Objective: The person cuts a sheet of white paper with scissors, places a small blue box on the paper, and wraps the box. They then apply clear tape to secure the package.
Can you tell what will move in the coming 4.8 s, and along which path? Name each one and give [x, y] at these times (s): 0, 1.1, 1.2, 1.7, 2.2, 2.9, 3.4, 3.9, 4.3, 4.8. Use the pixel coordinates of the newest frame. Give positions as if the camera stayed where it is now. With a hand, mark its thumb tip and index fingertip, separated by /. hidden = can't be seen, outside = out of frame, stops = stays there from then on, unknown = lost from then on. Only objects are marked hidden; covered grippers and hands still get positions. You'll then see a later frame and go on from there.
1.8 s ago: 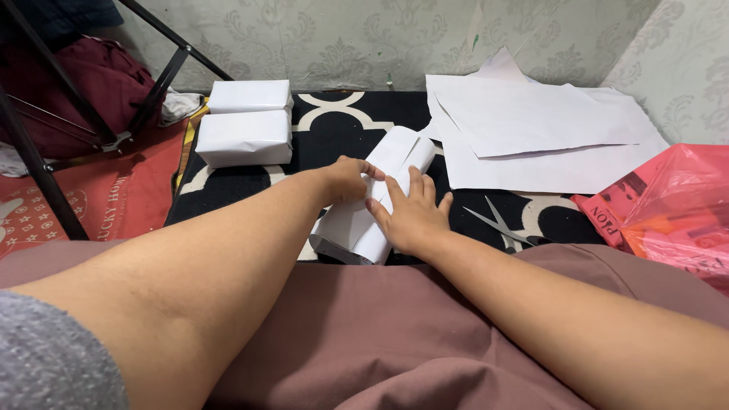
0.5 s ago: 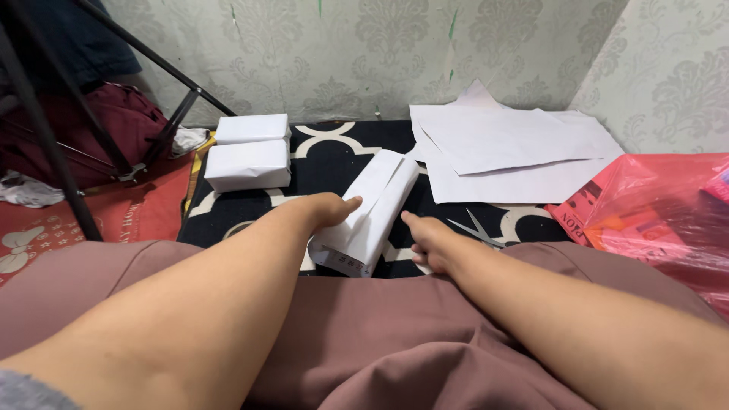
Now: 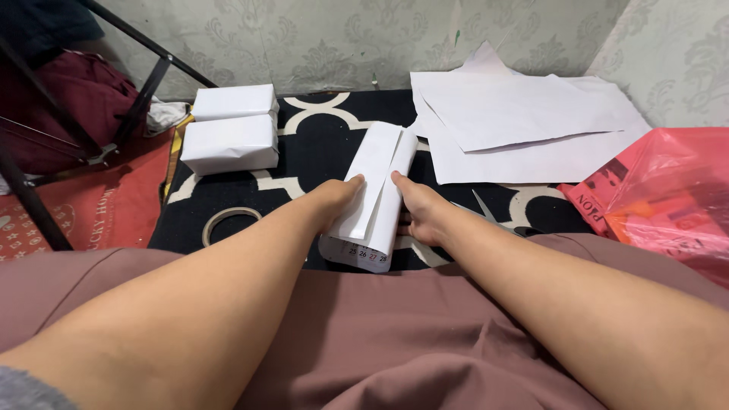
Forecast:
box partly wrapped in white paper: [371, 196] [383, 176] [384, 175] [389, 175] [380, 175] [386, 175] [371, 195] [366, 194] [371, 199] [344, 197]
left hand: [361, 178]/[356, 201] [372, 158]/[378, 176] [373, 157]/[377, 175] [379, 155]/[386, 175] [376, 147]/[386, 171] [384, 149]/[380, 164] [383, 162]/[349, 145] [377, 226]/[369, 162] [369, 223]/[392, 169] [389, 234]/[402, 177]
right hand: [395, 175]/[388, 191] [414, 137]/[389, 156] [416, 135]/[390, 156] [419, 127]/[399, 146] [399, 138]/[383, 156] [407, 132]/[392, 140] [401, 151]/[383, 163] [407, 184]/[424, 189] [438, 162]/[436, 173] [412, 186]/[411, 183]

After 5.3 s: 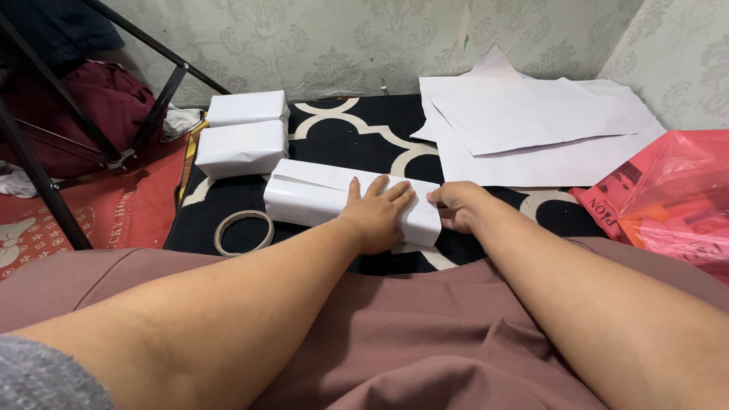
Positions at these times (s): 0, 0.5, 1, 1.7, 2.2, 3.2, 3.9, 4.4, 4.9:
left hand: [398, 239]/[412, 192] [398, 240]/[411, 207] [390, 233]/[402, 202] [391, 236]/[402, 210] [392, 233]/[403, 209] [394, 233]/[402, 217] [394, 235]/[401, 216] [401, 238]/[404, 213] [382, 235]/[403, 213]
right hand: [426, 194]/[425, 195] [420, 210]/[444, 188] [421, 210]/[400, 203] [402, 183]/[398, 177] [402, 182]/[400, 181] [406, 188]/[403, 183] [406, 191]/[399, 178] [406, 188]/[401, 184] [415, 195]/[415, 192]

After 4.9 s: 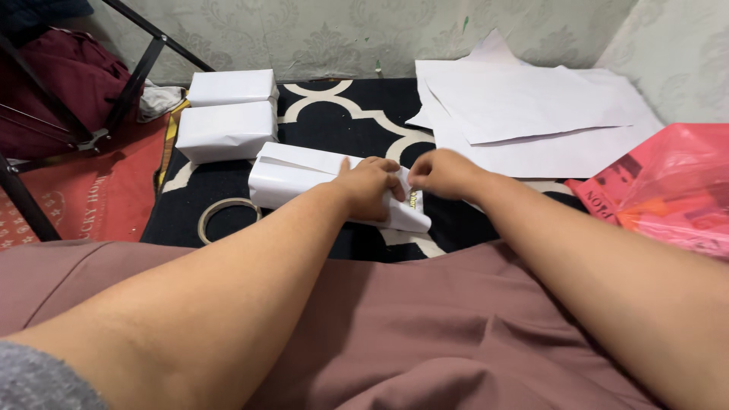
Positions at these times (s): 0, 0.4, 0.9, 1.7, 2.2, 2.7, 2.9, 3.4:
left hand: [377, 225]/[398, 203] [373, 230]/[398, 191] [370, 231]/[380, 161] [389, 219]/[391, 188] [385, 225]/[388, 202] [386, 226]/[389, 209] [391, 223]/[390, 210] [392, 226]/[385, 204]
right hand: [411, 184]/[411, 182] [408, 242]/[406, 216] [404, 226]/[395, 213] [408, 223]/[411, 209] [401, 215]/[398, 207] [412, 231]/[408, 221] [410, 227]/[408, 219] [395, 219]/[396, 216]

